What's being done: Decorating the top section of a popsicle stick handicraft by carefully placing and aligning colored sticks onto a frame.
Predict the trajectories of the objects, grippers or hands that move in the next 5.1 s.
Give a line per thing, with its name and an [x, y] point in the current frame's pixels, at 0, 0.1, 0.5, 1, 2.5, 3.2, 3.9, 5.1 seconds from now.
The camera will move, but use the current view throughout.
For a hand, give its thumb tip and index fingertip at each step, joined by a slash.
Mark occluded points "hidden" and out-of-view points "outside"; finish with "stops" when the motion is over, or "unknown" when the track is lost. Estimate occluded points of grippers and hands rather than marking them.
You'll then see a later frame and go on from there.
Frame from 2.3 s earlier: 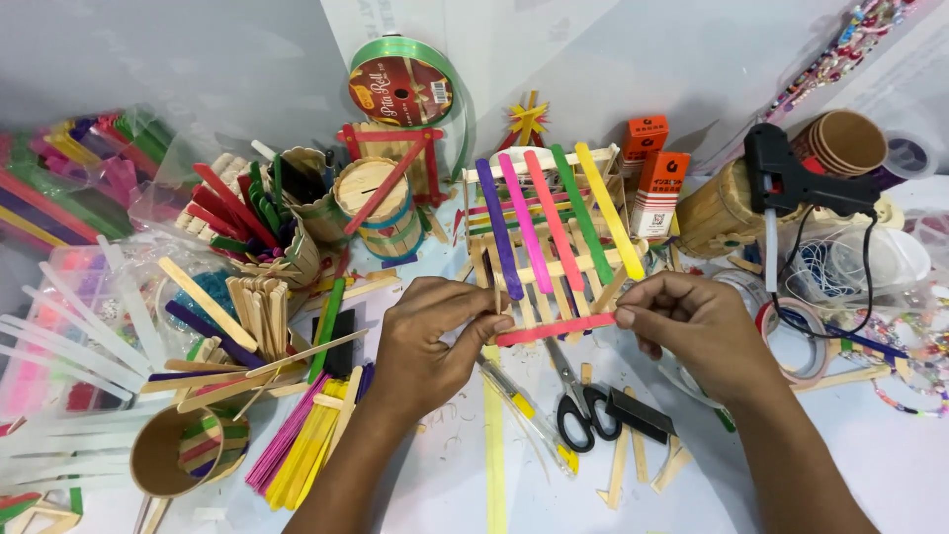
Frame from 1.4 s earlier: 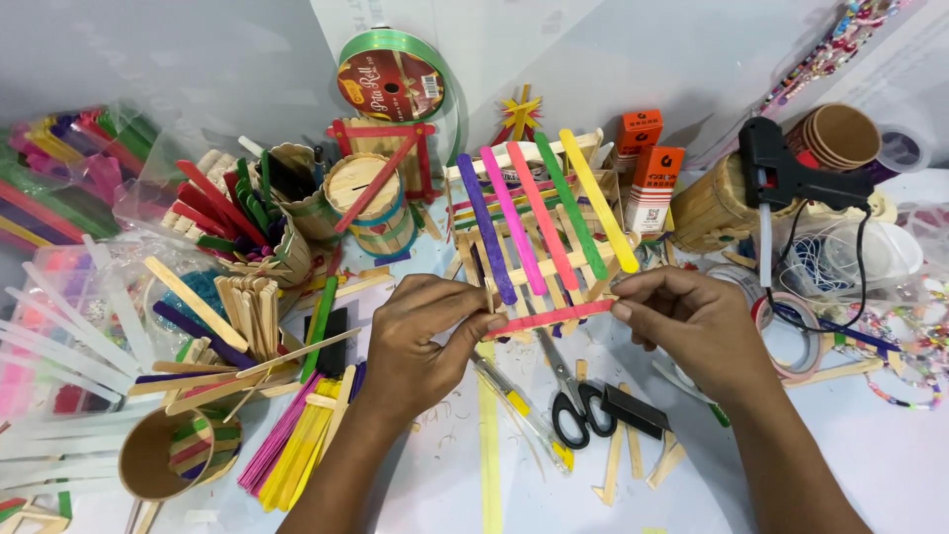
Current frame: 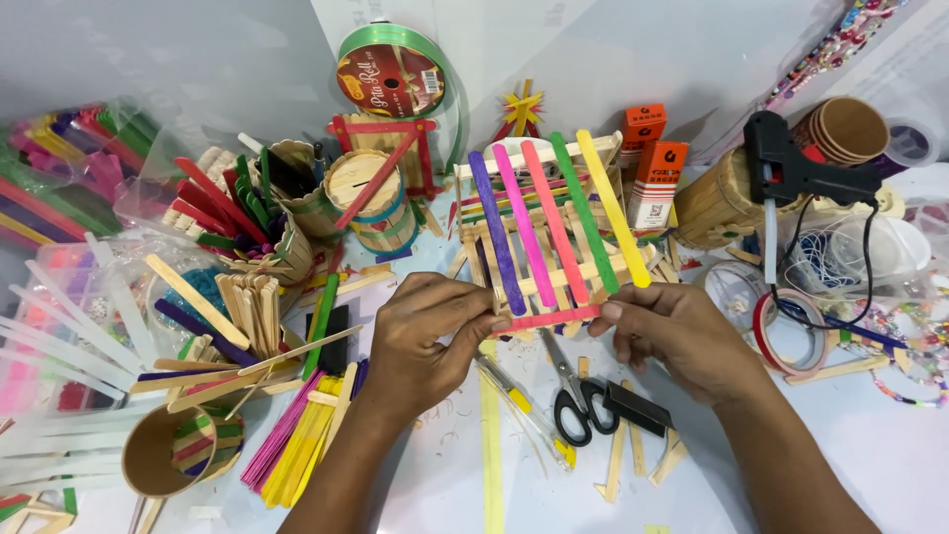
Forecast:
popsicle stick frame with colored slats: [546, 234] [547, 234] [563, 224] [581, 206] [584, 225] [594, 231] [612, 242] [601, 259]
left hand: [503, 311]/[505, 299] [504, 313]/[508, 304] [508, 307]/[498, 269] [487, 295]/[498, 301] [491, 300]/[496, 301] [497, 303]/[500, 300] [497, 292]/[501, 285] [492, 291]/[497, 280]
right hand: [603, 310]/[595, 315] [602, 306]/[593, 317] [614, 303]/[603, 304] [624, 299]/[615, 286] [636, 295]/[632, 274] [641, 291]/[638, 277] [647, 287]/[640, 277] [641, 288]/[630, 276]

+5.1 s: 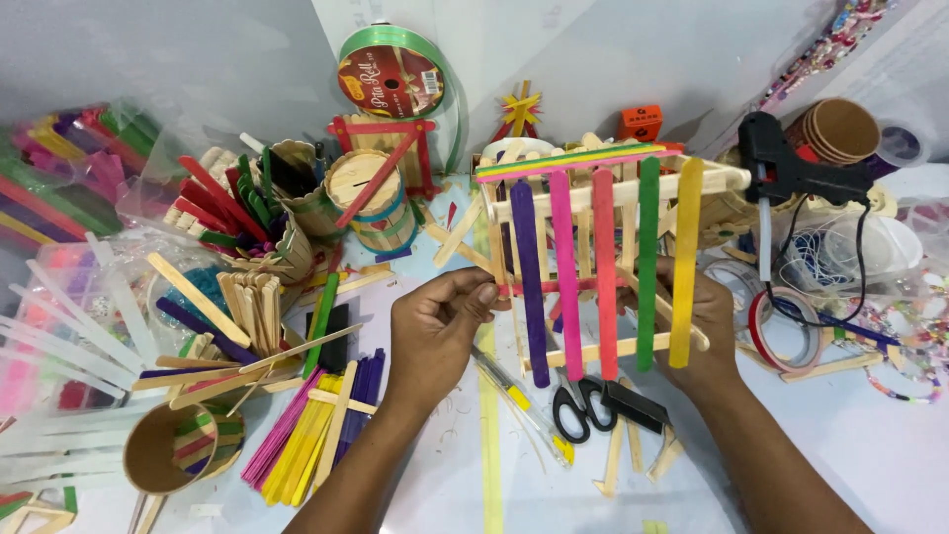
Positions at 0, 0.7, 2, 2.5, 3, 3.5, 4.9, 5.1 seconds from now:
popsicle stick frame with colored slats: [598, 255] [584, 265] [602, 228] [595, 219] [599, 223] [592, 197] [582, 192] [571, 192]
left hand: [490, 287]/[494, 276] [483, 287]/[487, 275] [494, 290]/[494, 274] [497, 293]/[498, 279] [496, 292]/[498, 279] [504, 307]/[498, 277] [497, 288]/[496, 275] [497, 287]/[498, 279]

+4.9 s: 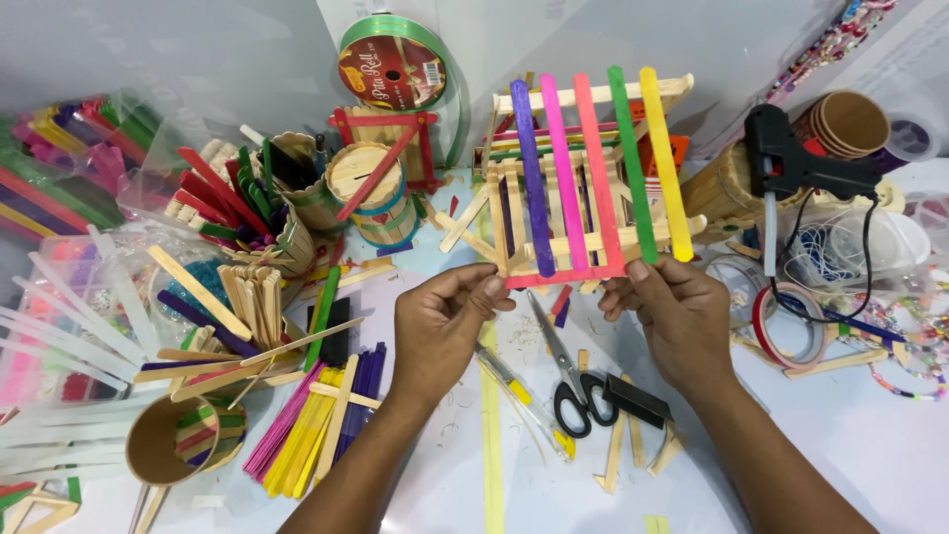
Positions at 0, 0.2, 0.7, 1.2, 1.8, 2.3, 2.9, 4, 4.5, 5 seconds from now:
popsicle stick frame with colored slats: [586, 185] [574, 185] [566, 185] [563, 186] [576, 190] [585, 193] [588, 190] [557, 200] [527, 226] [513, 234]
left hand: [499, 282]/[498, 269] [499, 281]/[500, 273] [495, 276]/[499, 276] [495, 274]/[501, 278] [498, 277]/[502, 276] [497, 279]/[499, 271] [493, 277]/[499, 272] [490, 276]/[495, 280] [472, 297]/[478, 302] [455, 300]/[456, 300]
right hand: [638, 266]/[619, 269] [635, 265]/[614, 269] [629, 264]/[611, 267] [627, 264]/[608, 265] [627, 265]/[609, 264] [632, 273]/[619, 276] [634, 267]/[622, 278] [612, 273]/[594, 280] [586, 289]/[568, 294] [564, 295]/[557, 294]

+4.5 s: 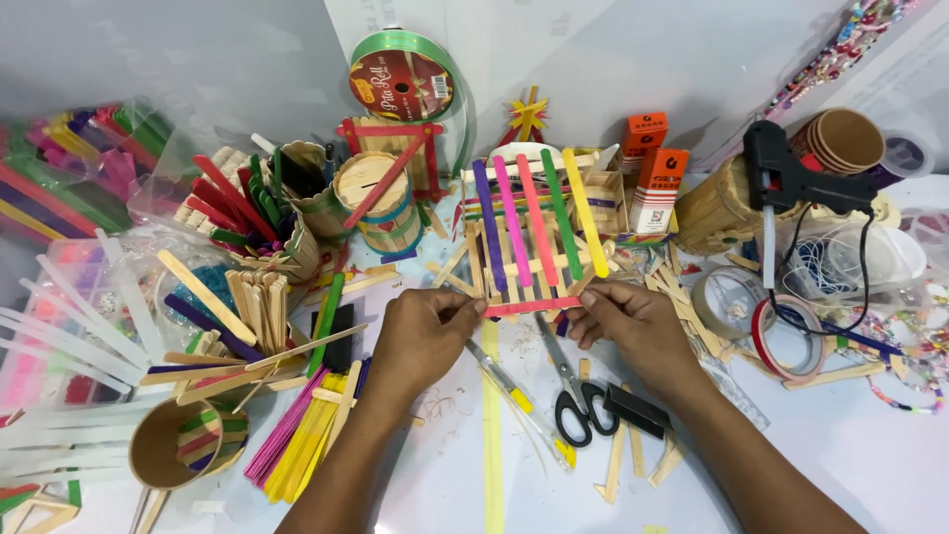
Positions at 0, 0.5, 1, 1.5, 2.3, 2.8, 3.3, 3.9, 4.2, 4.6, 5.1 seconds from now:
popsicle stick frame with colored slats: [529, 234] [516, 242] [517, 242] [517, 242] [522, 243] [521, 230] [620, 163] [565, 178] [492, 239] [493, 247] [493, 247]
black-handled scissors: [574, 390] [574, 390] [574, 390] [588, 410] [615, 392] stops
yellow and clear utility knife: [523, 403] [523, 403] [523, 403] [516, 419] [505, 420] stops
left hand: [475, 304]/[480, 309] [458, 306]/[459, 307] [453, 341]/[452, 335] [509, 408]/[491, 411] [430, 335]/[436, 327] [417, 325]/[424, 306] [535, 324]/[489, 258] [573, 423]/[562, 337] [443, 357]/[427, 358] [437, 346]/[430, 317] [444, 337]/[440, 313]
right hand: [587, 297]/[570, 302] [566, 303]/[558, 302] [574, 326]/[572, 323] [562, 371]/[587, 373] [564, 322]/[587, 316] [560, 286]/[555, 283] [654, 252]/[668, 282] [598, 258]/[606, 277] [535, 292]/[543, 305] [537, 310]/[531, 295] [542, 315]/[560, 323]

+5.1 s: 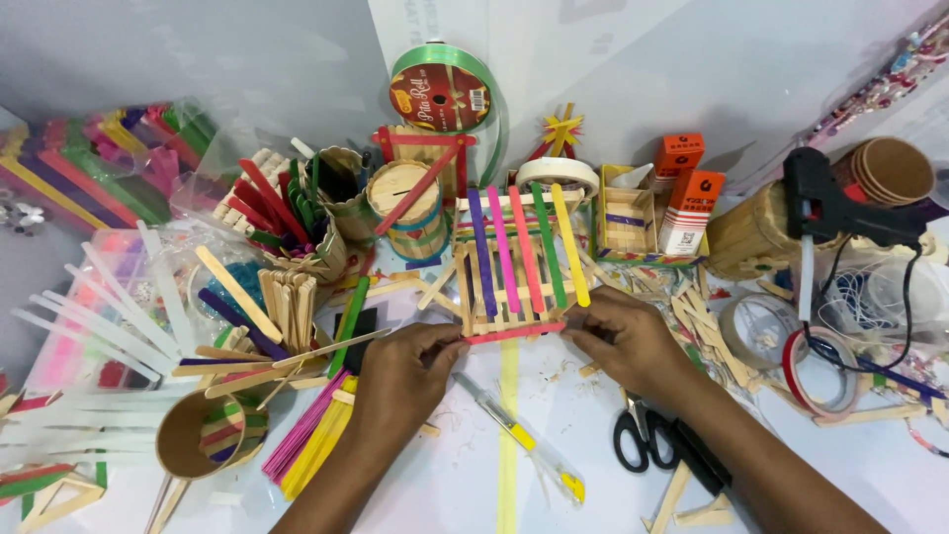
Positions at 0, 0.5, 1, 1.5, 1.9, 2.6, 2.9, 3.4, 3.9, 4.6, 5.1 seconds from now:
popsicle stick frame with colored slats: [519, 263] [519, 262] [522, 264] [496, 274] [496, 275] [500, 274] [513, 272] [522, 270] stops
left hand: [465, 350]/[462, 325] [460, 341]/[470, 328] [451, 342]/[465, 325] [428, 345]/[435, 330] [429, 344]/[441, 318] [442, 355]/[455, 327] [464, 362]/[469, 330] [474, 357]/[475, 322] [469, 351]/[473, 334] stops
right hand: [565, 334]/[583, 343] [569, 335]/[556, 323] [572, 334]/[562, 327] [559, 343]/[551, 344] [555, 346]/[546, 343] [563, 344]/[559, 350] [569, 337]/[562, 339] [569, 328]/[577, 342] [578, 343]/[574, 331] stops

